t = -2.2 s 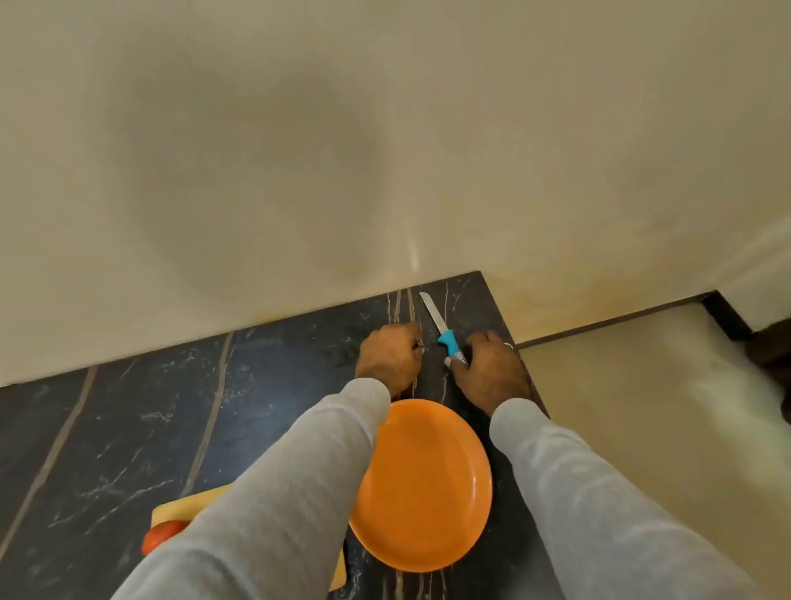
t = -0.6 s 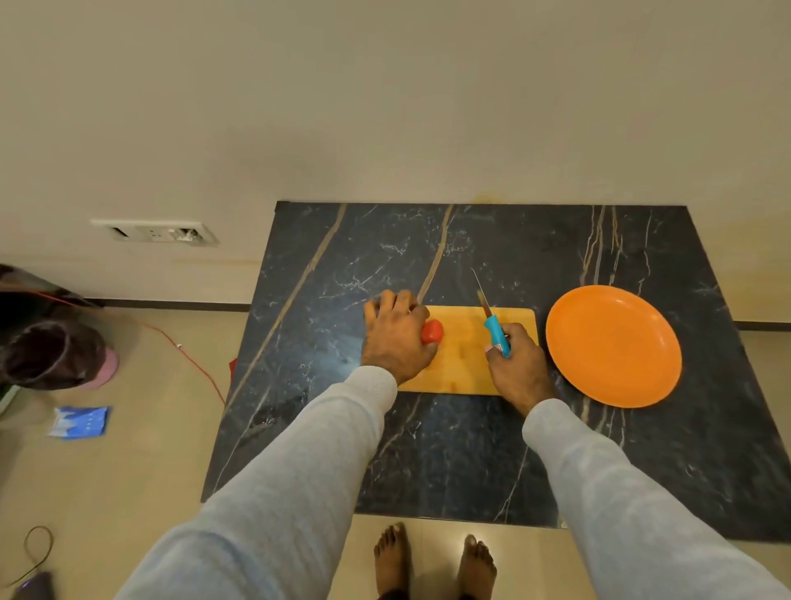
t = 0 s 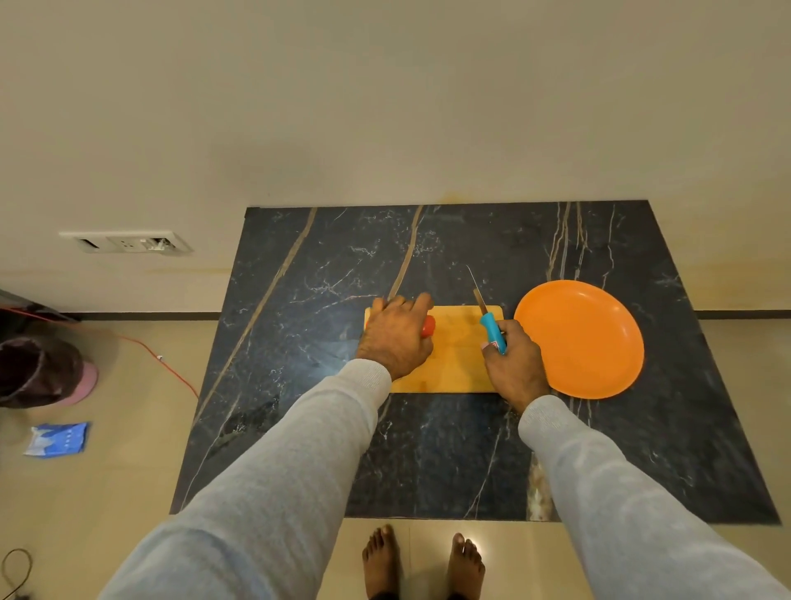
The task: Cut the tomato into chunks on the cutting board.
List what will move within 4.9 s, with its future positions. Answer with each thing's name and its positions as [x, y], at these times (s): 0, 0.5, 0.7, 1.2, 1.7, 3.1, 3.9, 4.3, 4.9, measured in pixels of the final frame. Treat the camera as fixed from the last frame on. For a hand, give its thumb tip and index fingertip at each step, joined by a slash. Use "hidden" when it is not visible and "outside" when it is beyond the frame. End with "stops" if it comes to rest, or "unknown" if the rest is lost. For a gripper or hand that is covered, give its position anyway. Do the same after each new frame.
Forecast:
blue-handled knife: [487, 317] [506, 338] [502, 345] [490, 336] [474, 344] [471, 345] [471, 354] [473, 370] [466, 375]
red tomato: [425, 325] [461, 339] [463, 335] [460, 331] [463, 332] [464, 329] [464, 330] [465, 331] [450, 334]
left hand: [433, 331]/[427, 309] [466, 342]/[465, 319] [466, 329]/[461, 318] [460, 327]/[450, 319] [460, 325]/[454, 320] [458, 321]/[453, 317] [458, 322]/[452, 316] [458, 320]/[452, 312] [439, 325]/[438, 317]
right hand: [483, 340]/[494, 323] [505, 362]/[512, 346] [501, 368]/[507, 352] [493, 347]/[499, 345] [474, 359]/[489, 351] [471, 367]/[486, 357] [471, 381]/[484, 369] [478, 399]/[489, 380] [469, 397]/[480, 390]

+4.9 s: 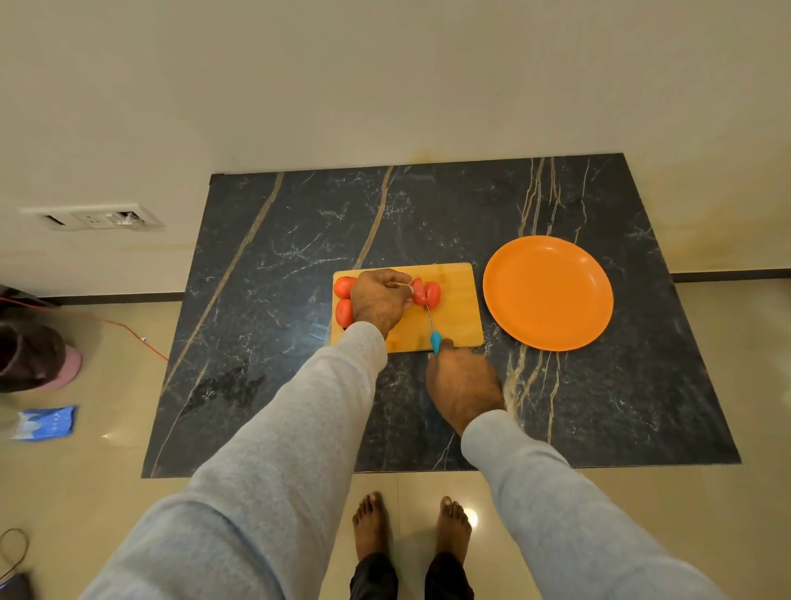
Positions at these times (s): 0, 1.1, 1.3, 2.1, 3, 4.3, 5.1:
blue-handled knife: [435, 333] [445, 325] [438, 327] [432, 310] [436, 345] [430, 340] [420, 313]
left hand: [409, 285]/[407, 277] [422, 298]/[423, 276] [410, 298]/[412, 276] [416, 297]/[420, 285] [411, 294]/[414, 290] [408, 295]/[410, 293] [410, 298]/[410, 296]
right hand: [437, 354]/[449, 347] [441, 338]/[457, 345] [431, 340]/[448, 346] [429, 324]/[445, 327] [434, 367]/[451, 360] [429, 361]/[444, 355] [417, 332]/[431, 329]

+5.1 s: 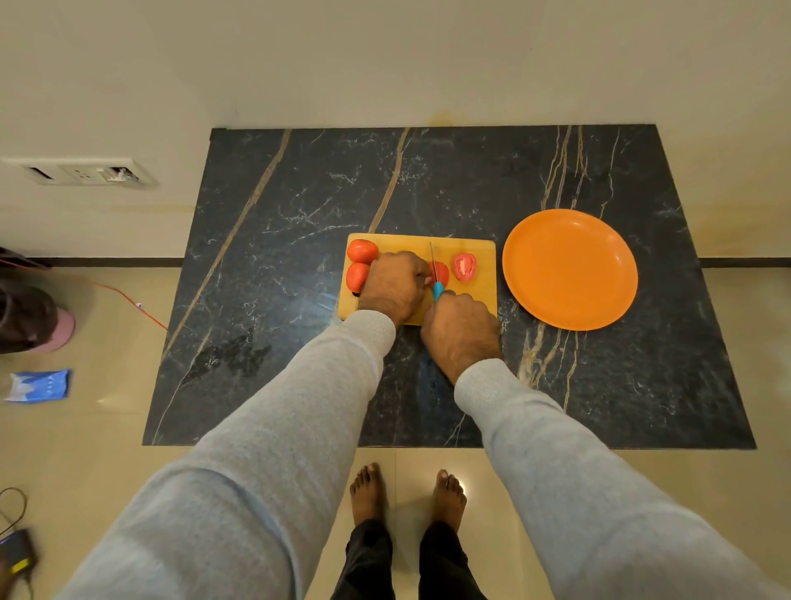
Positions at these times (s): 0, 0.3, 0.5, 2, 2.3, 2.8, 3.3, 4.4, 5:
blue-handled knife: [438, 285] [439, 292] [440, 304] [433, 294] [435, 294] [435, 303] [444, 330] [458, 279] [450, 303]
right hand: [434, 304]/[448, 303] [437, 317]/[451, 310] [439, 328]/[452, 323] [429, 322]/[440, 314] [432, 323]/[440, 316] [433, 331]/[438, 323] [441, 347]/[457, 349] [449, 294]/[466, 305] [443, 318]/[458, 320]

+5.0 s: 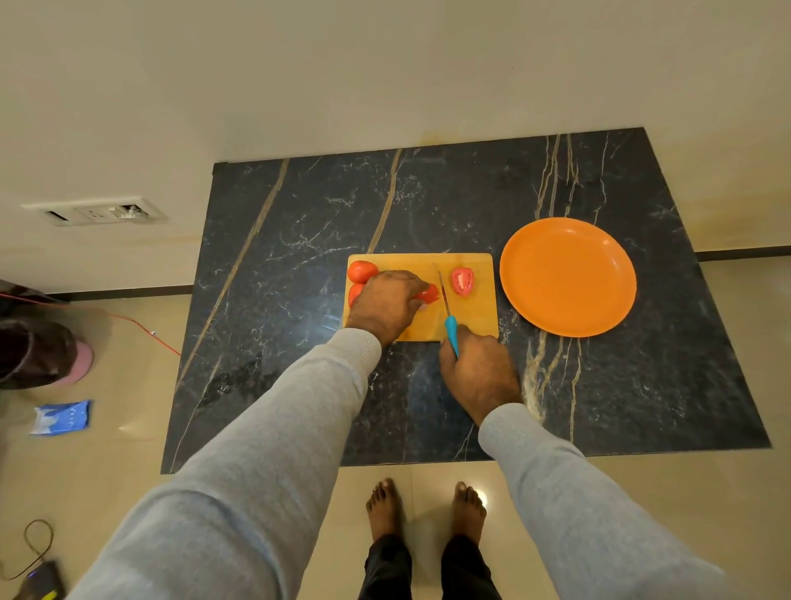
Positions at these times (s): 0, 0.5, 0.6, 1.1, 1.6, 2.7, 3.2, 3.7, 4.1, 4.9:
blue-handled knife: [450, 319] [436, 305] [436, 302] [443, 343] [433, 314] [427, 322] [426, 323] [431, 342] [420, 313] [427, 336]
left hand: [424, 296]/[425, 282] [427, 293]/[427, 283] [427, 292]/[428, 283] [428, 293]/[428, 284] [420, 294]/[422, 283] [412, 295]/[415, 285] [416, 295]/[415, 291] [404, 300]/[407, 288] [410, 293]/[411, 292] [400, 294]/[401, 290]
right hand: [444, 334]/[459, 334] [431, 321]/[447, 326] [432, 319]/[447, 321] [440, 362]/[456, 363] [427, 328]/[444, 332] [420, 337]/[438, 339] [424, 339]/[438, 338] [424, 358]/[442, 357] [417, 332]/[432, 332] [421, 350]/[439, 350]

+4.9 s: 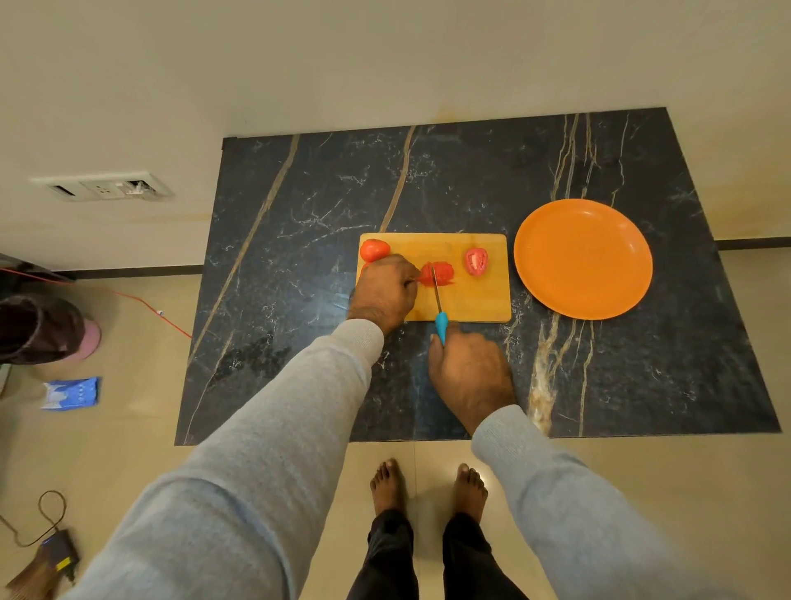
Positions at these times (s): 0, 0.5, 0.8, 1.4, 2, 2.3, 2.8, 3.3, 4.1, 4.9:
blue-handled knife: [441, 315] [430, 293] [437, 319] [509, 279] [520, 274] [507, 286] [504, 299] [502, 299] [501, 296] [494, 289]
red tomato half: [476, 261] [476, 261] [476, 261] [477, 262] [491, 266] [474, 263] [478, 271] [479, 275] stops
left hand: [414, 274]/[414, 270] [419, 270]/[418, 276] [420, 266]/[416, 272] [474, 277]/[471, 244] [503, 262]/[491, 247] [473, 260]/[477, 243] [476, 269]/[476, 251] [476, 276]/[478, 255] [481, 270]/[476, 251] [482, 268]/[478, 252]
right hand: [435, 329]/[453, 330] [433, 315]/[443, 311] [435, 339]/[450, 336] [502, 292]/[514, 306] [514, 287]/[525, 306] [501, 297]/[514, 313] [497, 310]/[510, 323] [495, 309]/[509, 323] [494, 308]/[507, 322] [491, 306]/[503, 308]

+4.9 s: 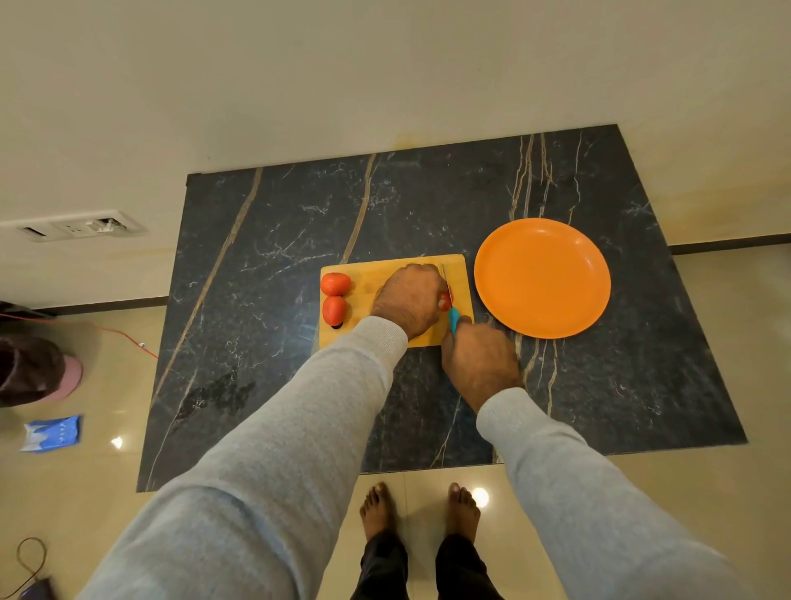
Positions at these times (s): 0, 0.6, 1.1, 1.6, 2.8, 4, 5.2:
blue-handled knife: [452, 312] [458, 331] [445, 306] [454, 340] [451, 317] [453, 339] [472, 325]
right hand: [450, 330]/[464, 330] [450, 346]/[468, 349] [444, 327]/[456, 328] [446, 356]/[465, 358] [443, 331]/[464, 330] [449, 354]/[468, 350] [463, 334]/[479, 349]

